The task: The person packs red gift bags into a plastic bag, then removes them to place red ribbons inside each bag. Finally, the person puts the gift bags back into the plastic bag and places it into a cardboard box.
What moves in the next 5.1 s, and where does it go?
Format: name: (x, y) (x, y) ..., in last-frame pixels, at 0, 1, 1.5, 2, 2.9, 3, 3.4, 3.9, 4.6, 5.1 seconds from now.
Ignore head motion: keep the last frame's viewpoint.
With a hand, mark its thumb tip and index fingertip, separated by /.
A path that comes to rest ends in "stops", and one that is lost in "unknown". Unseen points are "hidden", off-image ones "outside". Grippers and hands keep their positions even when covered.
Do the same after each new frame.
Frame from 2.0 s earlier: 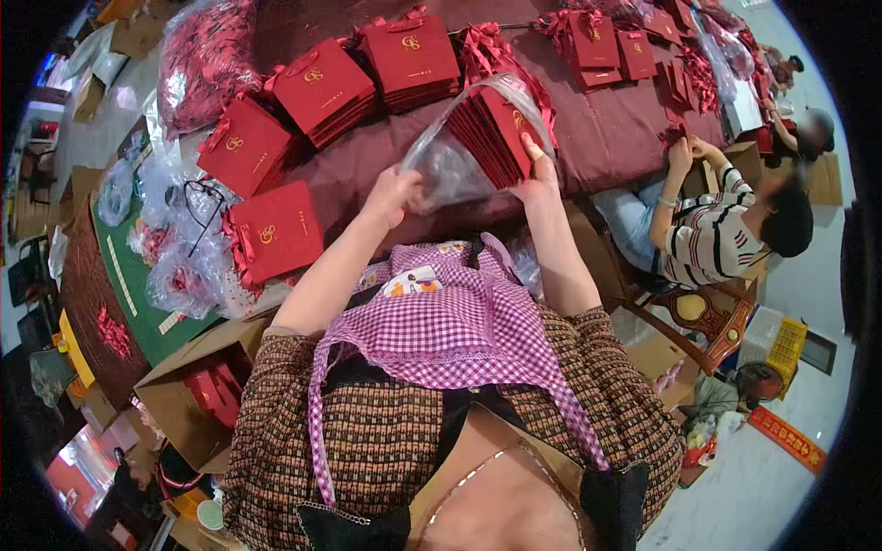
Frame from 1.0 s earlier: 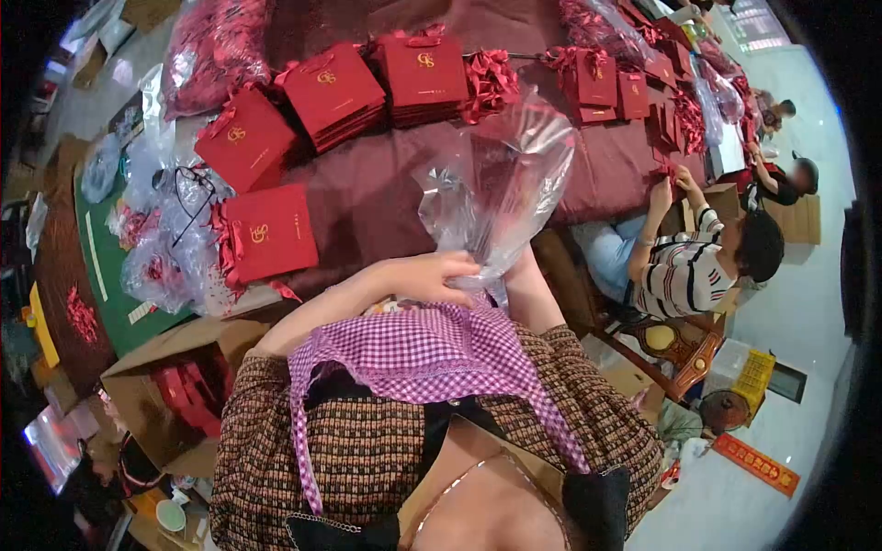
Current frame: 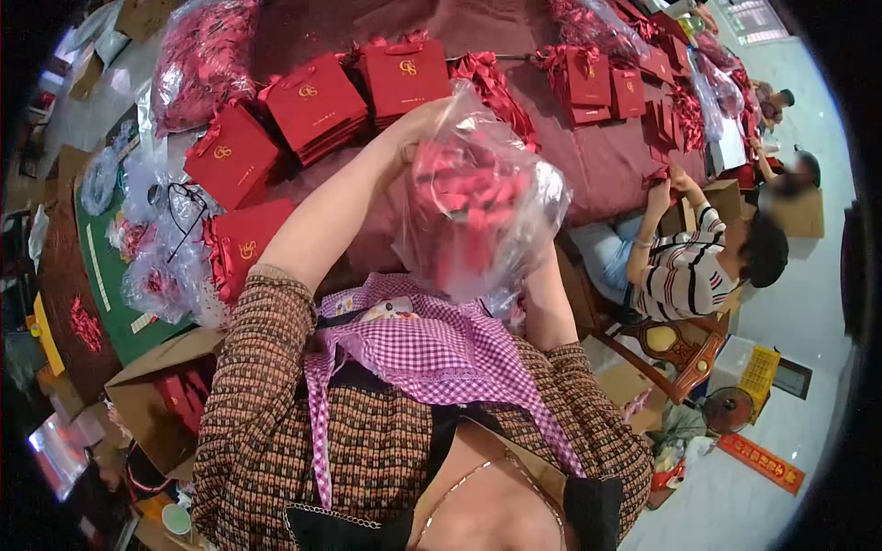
clear plastic bag: (480, 200) (428, 198) (409, 186) (402, 182) (409, 192) (414, 192) (416, 187) (415, 186) (406, 189) (415, 182)
stack of red gift bags: (475, 204) (422, 201) (415, 196) (409, 195) (416, 203) (418, 201) (420, 197) (420, 196) (409, 201) (418, 193)
left hand: (468, 108)/(479, 112) (389, 147)/(401, 159) (405, 198)/(411, 175) (420, 189)/(411, 161) (417, 195)/(412, 161) (416, 194)/(410, 162) (410, 195)/(408, 161) (418, 196)/(404, 174) (405, 199)/(391, 178) (408, 196)/(407, 176)
right hand: (520, 192)/(498, 179) (432, 200)/(427, 190) (418, 200)/(411, 200) (420, 204)/(413, 200) (463, 197)/(455, 192) (508, 157)/(502, 151) (611, 110)/(605, 115) (594, 86)/(613, 87) (587, 89)/(608, 89) (585, 87)/(606, 77)

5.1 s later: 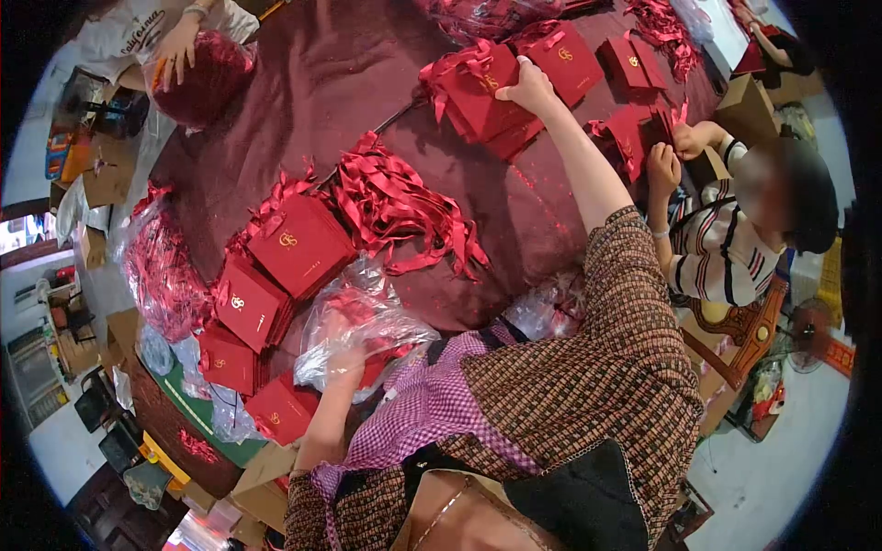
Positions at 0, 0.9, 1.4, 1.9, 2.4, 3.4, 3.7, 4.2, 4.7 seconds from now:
stack of red gift bags: (484, 91) (479, 100) (444, 143) (437, 146) (487, 202) (511, 208) (513, 202) (537, 204) (541, 243)
right hand: (497, 94)/(521, 57) (496, 93)/(492, 72) (460, 153)/(461, 120) (458, 150)/(462, 126) (501, 209)/(510, 176) (526, 226)/(537, 212) (519, 221)/(530, 206) (561, 213)/(547, 206) (554, 234)/(565, 208)

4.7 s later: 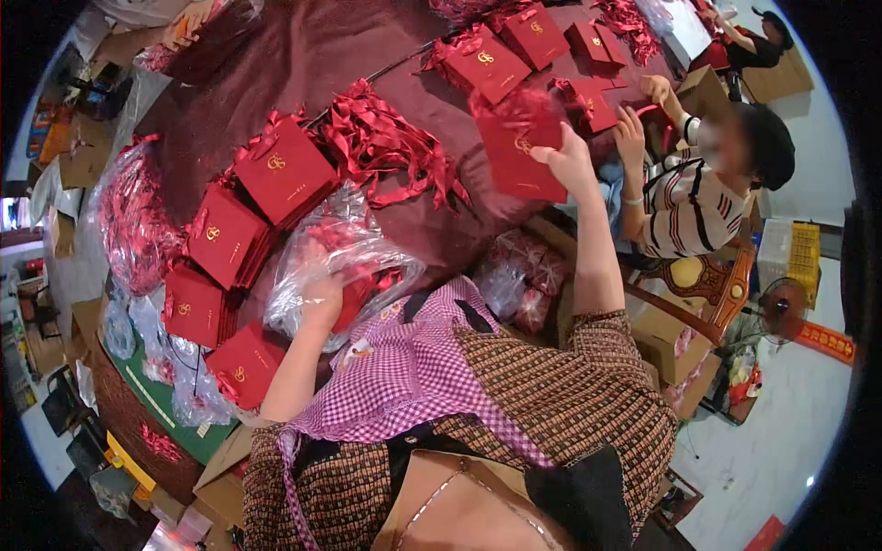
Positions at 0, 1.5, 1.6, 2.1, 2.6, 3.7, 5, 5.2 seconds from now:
clear plastic bag: (340, 267) (337, 265) (335, 272) (344, 256) (338, 260) (337, 262) (336, 271) (327, 289)
stack of red gift bags: (347, 274) (340, 274) (339, 282) (345, 266) (340, 270) (339, 272) (339, 280) (329, 298)
stack of red gift bags: (524, 149) (488, 67) (487, 65) (477, 67) (470, 73) (459, 74) (461, 60) (451, 52)
left hand: (337, 277)/(320, 247) (335, 274)/(321, 260) (334, 287)/(324, 277) (341, 262)/(329, 250) (332, 284)/(320, 269) (341, 270)/(325, 253) (335, 283)/(315, 263) (334, 316)/(318, 299)
right hand: (534, 145)/(542, 127) (497, 54)/(498, 44) (494, 57)/(494, 46) (484, 60)/(493, 46) (477, 72)/(486, 56) (469, 73)/(483, 58) (471, 62)/(483, 41) (461, 60)/(475, 38)

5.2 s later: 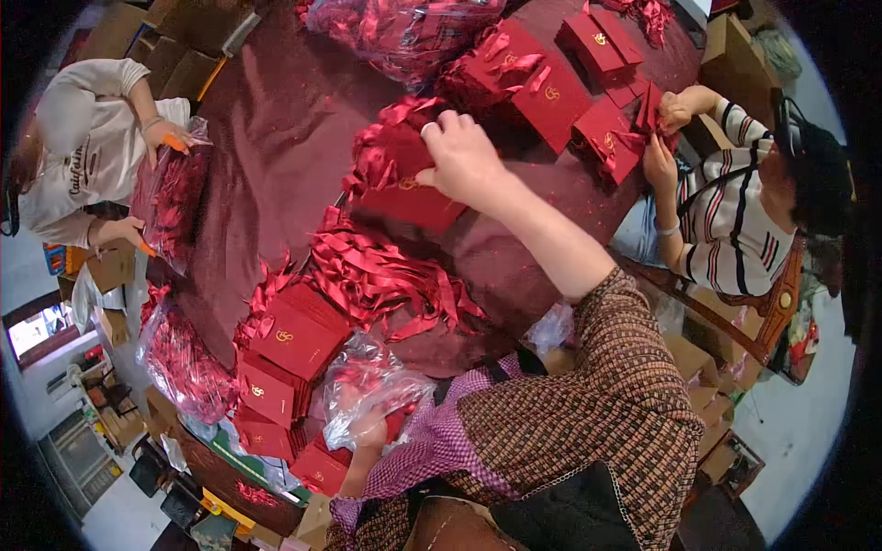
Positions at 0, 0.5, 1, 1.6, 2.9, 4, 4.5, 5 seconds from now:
clear plastic bag: (372, 388) (372, 388) (370, 393) (366, 406) (372, 391) (366, 412) stops
stack of red gift bags: (376, 397) (377, 396) (375, 405) (371, 420) (379, 404) (374, 429) stops
stack of red gift bags: (409, 172) (393, 191) (379, 216) (396, 278) (492, 270) (470, 328) (482, 311) (474, 290)
left hand: (384, 413)/(367, 398) (380, 409)/(360, 392) (384, 405)/(356, 385) (378, 407)/(358, 386) (379, 405)/(365, 389) (373, 401)/(353, 387) stops
right hand: (426, 177)/(434, 138) (406, 218)/(416, 152) (389, 221)/(393, 176) (427, 276)/(400, 247) (507, 292)/(527, 254) (508, 337)/(504, 292) (487, 318)/(486, 273) (486, 310)/(508, 265)

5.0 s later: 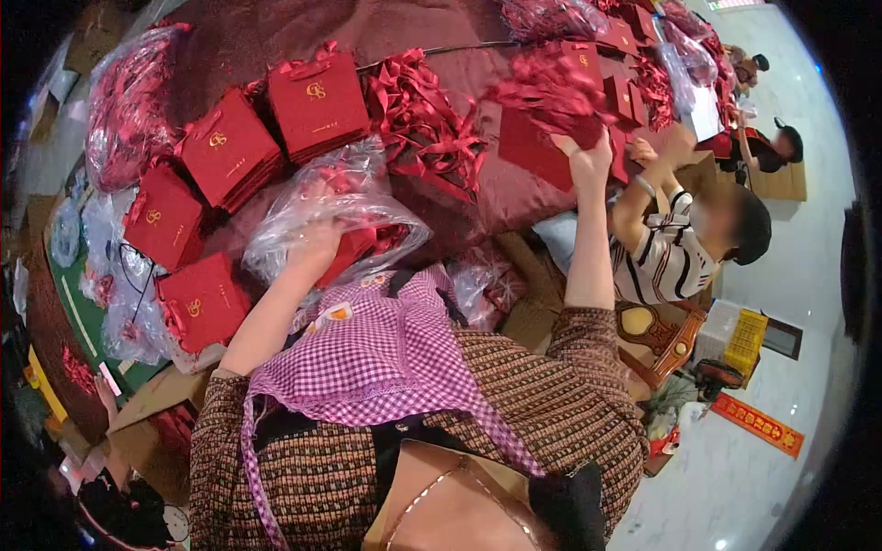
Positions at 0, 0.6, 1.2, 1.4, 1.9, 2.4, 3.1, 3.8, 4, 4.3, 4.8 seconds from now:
clear plastic bag: (335, 220) (350, 210) (337, 219) (325, 223) (311, 225) (307, 272) stops
stack of red gift bags: (343, 230) (349, 224) (348, 228) (343, 227) (336, 226) (330, 265) stops
stack of red gift bags: (549, 121) (530, 146) (485, 174) (433, 191) (422, 187) (446, 180) (459, 207) (439, 227) (437, 221) (443, 214) (444, 217)
left hand: (339, 227)/(329, 193) (337, 229)/(335, 198) (342, 224)/(334, 194) (338, 221)/(325, 190) (318, 242)/(330, 209) (379, 292)/(352, 174) (411, 302)/(425, 171) (397, 141)/(420, 124) (364, 80)/(358, 58) (429, 223)/(409, 178) (381, 80)/(372, 83)
right hand: (554, 134)/(579, 117) (538, 170)/(556, 162) (518, 184)/(490, 167) (472, 202)/(435, 177) (460, 187)/(428, 171) (484, 174)/(450, 154) (515, 233)/(501, 177) (505, 265)/(476, 203) (484, 212)/(454, 205) (495, 216)/(464, 198) (487, 212)/(464, 204)

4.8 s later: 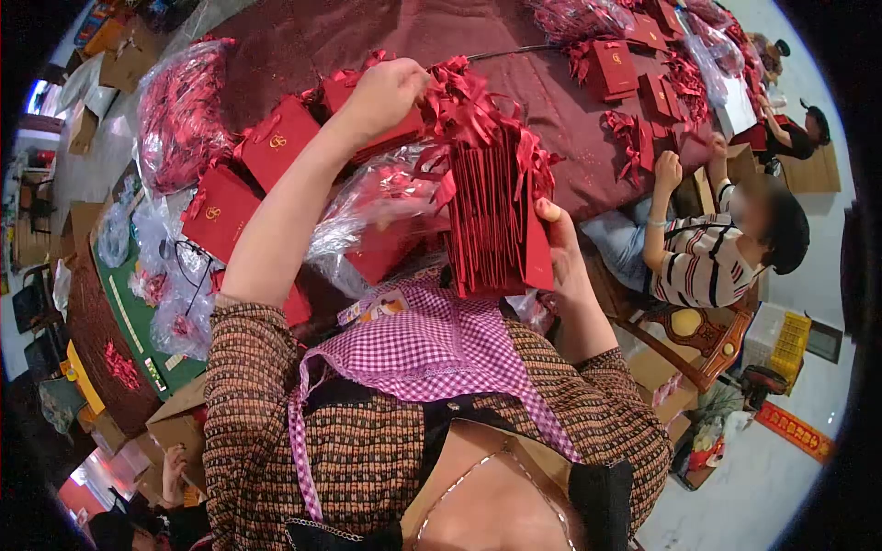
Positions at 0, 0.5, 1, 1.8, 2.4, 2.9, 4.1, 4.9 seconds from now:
stack of red gift bags: (498, 209) (491, 211) (484, 229) (491, 207) (447, 239) (457, 252) (475, 240) (446, 224)
left hand: (434, 83)/(425, 86) (409, 117)/(416, 148) (474, 153)/(486, 149) (481, 203)/(466, 160) (422, 221)/(427, 187) (420, 218)/(430, 194) (428, 193)/(440, 182) (408, 193)/(425, 184)
right hand: (537, 203)/(516, 197) (536, 204)/(510, 197) (527, 209)/(498, 196) (512, 194)/(512, 169) (580, 210)/(564, 209) (512, 239)/(503, 205) (541, 219)/(523, 158) (567, 212)/(538, 211)

